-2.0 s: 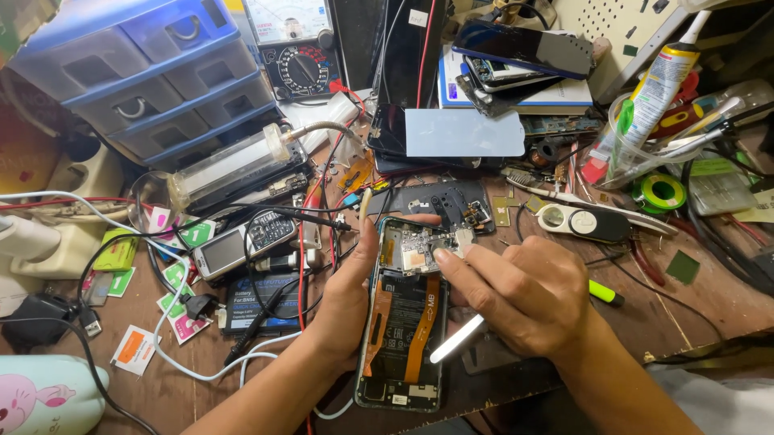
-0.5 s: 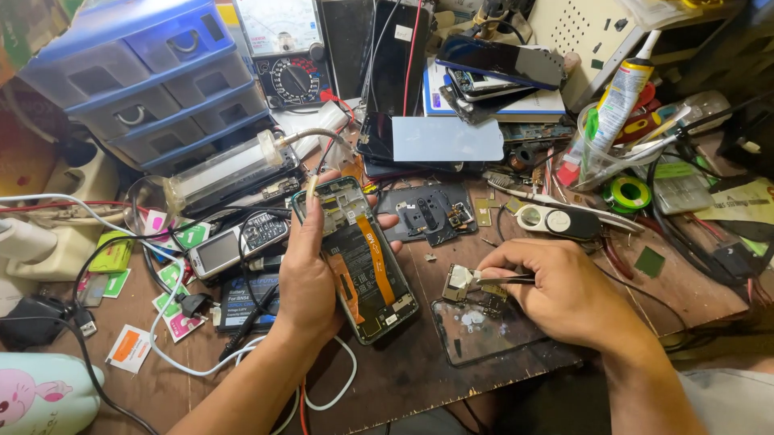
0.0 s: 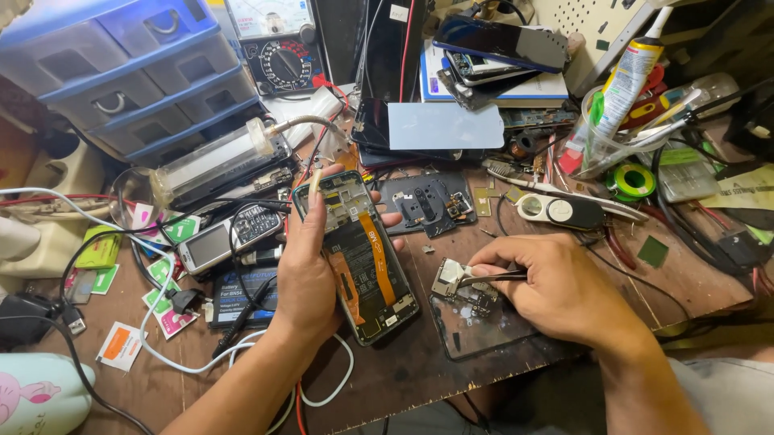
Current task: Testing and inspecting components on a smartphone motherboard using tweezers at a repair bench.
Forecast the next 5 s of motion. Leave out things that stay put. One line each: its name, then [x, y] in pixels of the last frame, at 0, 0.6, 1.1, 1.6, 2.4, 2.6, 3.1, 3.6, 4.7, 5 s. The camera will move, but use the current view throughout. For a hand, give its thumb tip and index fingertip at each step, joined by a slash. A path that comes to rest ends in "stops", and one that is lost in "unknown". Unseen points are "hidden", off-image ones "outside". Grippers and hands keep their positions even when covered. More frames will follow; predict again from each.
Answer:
opened smartphone chassis with orange flex cables: [357, 257] [357, 243] [433, 178] [431, 197] stops
smartphone motherboard: [464, 288] [462, 290] [460, 292] [470, 287] [466, 288] [466, 285] [465, 295] [471, 288] [421, 257] [420, 255]
metal tweezers: [501, 277] [415, 301] [508, 194] [486, 190] [492, 198] [506, 199] [528, 255] hidden [567, 276] [548, 273]
larger white thermal pad: [451, 271] [448, 274] [445, 276] [452, 272] [460, 265] [463, 263] [463, 272] [476, 263] [439, 250] [437, 248]
left hand: [311, 194]/[340, 166] [294, 227]/[310, 176] [330, 213]/[321, 168] [482, 345]/[472, 307] [476, 352]/[470, 322] [462, 340]/[460, 324] [461, 322]/[445, 306] [469, 325]/[449, 311] [389, 230]/[431, 208] [400, 234]/[429, 209]
right hand: [484, 276]/[471, 268] [377, 336]/[404, 227] [479, 240]/[480, 161] [465, 239]/[453, 166] [469, 237]/[465, 181] [480, 239]/[476, 177] [502, 273]/[497, 241] [493, 291]/[487, 268] [580, 250]/[509, 263] [534, 276]/[520, 258]

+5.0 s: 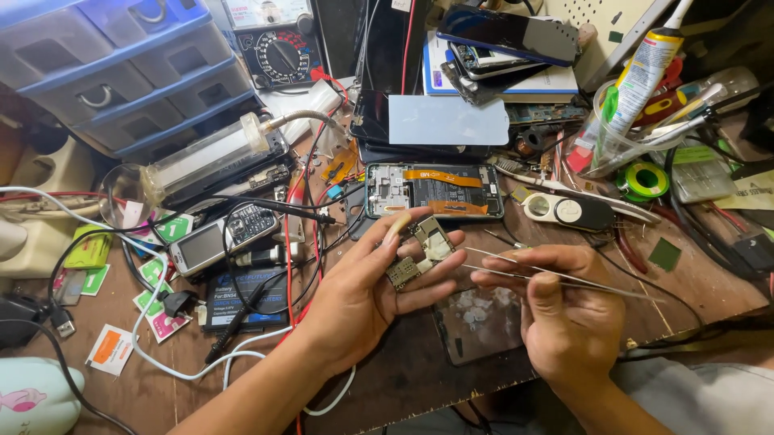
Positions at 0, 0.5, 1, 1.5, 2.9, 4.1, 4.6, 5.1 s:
smartphone motherboard: [420, 254] [419, 258] [421, 258] [425, 261] [421, 256] [402, 248] stops
metal tweezers: [554, 275] [538, 324] [515, 339] [520, 346] [593, 286] [531, 228] [558, 204] [626, 214]
larger white thermal pad: [438, 247] [440, 254] [440, 255] [445, 258] [487, 238] [481, 187] stops
small white square pad: [424, 266] [424, 271] [424, 272] [428, 275] [425, 270] [400, 263] [401, 263] [407, 265]
left hand: [399, 233]/[430, 207] [402, 238]/[428, 208] [402, 237]/[433, 211] [408, 240]/[438, 214] [402, 236]/[426, 208] [366, 216]/[401, 212] [367, 216]/[402, 214] [365, 216]/[403, 218]
right hand: [540, 278]/[525, 259] [477, 304]/[491, 287] [466, 305]/[465, 298] [479, 308]/[467, 308] [543, 264]/[554, 261] [494, 214]/[493, 206] [506, 208]/[502, 198] [591, 205]/[546, 194]

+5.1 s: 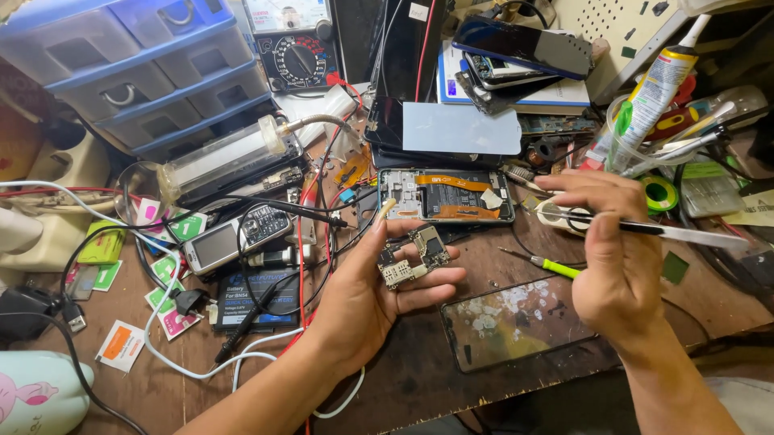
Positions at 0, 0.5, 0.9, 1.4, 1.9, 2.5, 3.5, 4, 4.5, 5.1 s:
smartphone motherboard: [414, 257] [418, 261] [425, 252] [441, 255] [447, 261] [445, 260] [447, 262] [445, 259] [436, 254] [435, 254]
metal tweezers: [641, 228] [593, 294] [579, 312] [580, 279] [569, 280] [562, 281] [567, 278] [577, 277] [600, 191] [534, 162]
small white square pad: [418, 272] [417, 277] [434, 263] [456, 264] [461, 272] [458, 272] [461, 275] [470, 273] [504, 204] [459, 197]
left hand: [379, 222]/[416, 225] [396, 227]/[424, 229] [414, 243]/[426, 225] [450, 294]/[436, 237] [455, 301]/[444, 227] [456, 297]/[440, 224] [461, 299]/[449, 232] [460, 292]/[446, 224] [452, 285]/[431, 219] [455, 284]/[433, 220]
right hand: [607, 218]/[560, 206] [538, 273]/[539, 257] [524, 284]/[510, 273] [521, 276]/[549, 265] [513, 281]/[539, 272] [506, 282]/[532, 274] [507, 280]/[528, 277] [523, 278]/[543, 275] [543, 195]/[562, 187] [482, 178]/[497, 177]

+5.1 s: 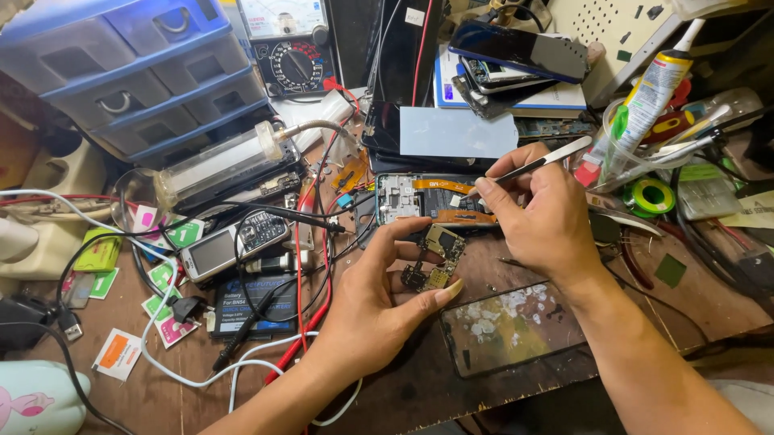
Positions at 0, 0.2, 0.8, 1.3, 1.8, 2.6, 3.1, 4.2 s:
smartphone motherboard: [433, 259] [433, 258] [433, 258] [438, 260] [430, 285] [434, 297] [436, 297] [437, 286]
metal tweezers: [532, 166] [526, 172] [526, 201] [568, 205] [592, 210] [562, 288] [574, 275] [558, 270]
left hand: [453, 289]/[431, 225] [453, 289]/[431, 224] [454, 289]/[432, 225] [458, 294]/[437, 225] [458, 313]/[461, 259] [453, 332]/[456, 268] [451, 333]/[453, 272] [459, 322]/[427, 260]
right hand: [480, 182]/[495, 180] [479, 188]/[490, 182] [479, 197]/[486, 189] [514, 189]/[524, 179] [530, 196]/[536, 189] [518, 296]/[527, 287] [522, 278]/[531, 270] [551, 275]/[550, 258]

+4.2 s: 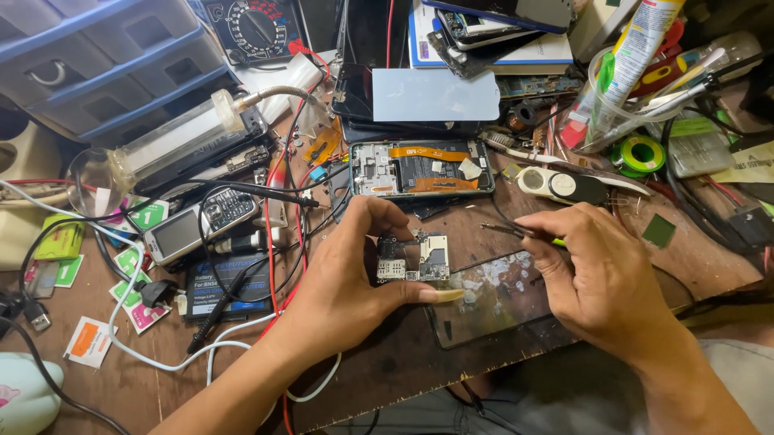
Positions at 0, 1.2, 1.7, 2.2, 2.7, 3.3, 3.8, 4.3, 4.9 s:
smartphone motherboard: [412, 257] [428, 275] [428, 275] [427, 275] [426, 272] [431, 264] [431, 262] stops
metal tweezers: [538, 236] [487, 252] [486, 253] [485, 252] [487, 251] [505, 259] [501, 257] [506, 261] [506, 262]
left hand: [436, 294]/[401, 231] [447, 314]/[413, 250] [447, 318]/[414, 250] [447, 316]/[414, 250] [450, 317]/[414, 250] [441, 298]/[418, 241] [436, 293]/[420, 238] [427, 289]/[412, 228] [429, 285]/[412, 229]
right hand: [531, 241]/[529, 223] [460, 305]/[486, 268] [460, 308]/[487, 272] [459, 305]/[485, 271] [460, 298]/[483, 262] [466, 287]/[492, 251] stops

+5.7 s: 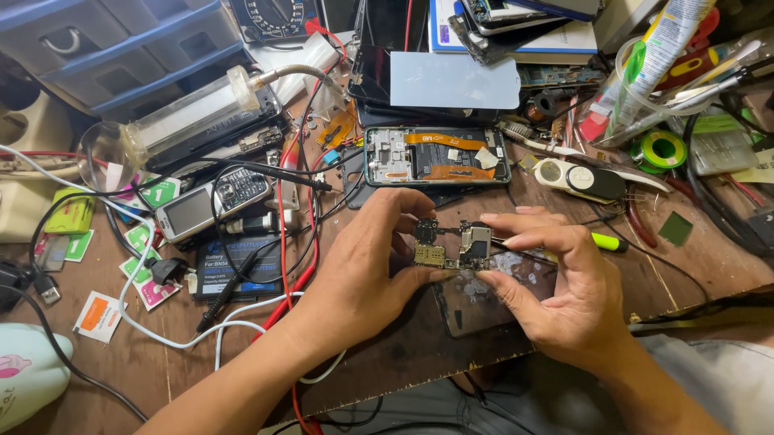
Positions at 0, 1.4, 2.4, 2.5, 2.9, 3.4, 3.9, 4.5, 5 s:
metal tweezers: [526, 253] [527, 253] [537, 238] [550, 224] [626, 227] [564, 268] [560, 276] [560, 276] [567, 266]
left hand: [441, 273]/[429, 216] [447, 277]/[427, 216] [451, 279]/[416, 210] [447, 273]/[410, 207] [451, 279]/[418, 213] [453, 284]/[419, 214] stops
right hand: [482, 274]/[518, 244] [484, 275]/[513, 241] [513, 234]/[519, 230] [538, 222]/[544, 216] [585, 236]/[633, 205] [521, 271]/[534, 262] [515, 279]/[529, 274] [515, 280]/[528, 272] [522, 275]/[543, 265]

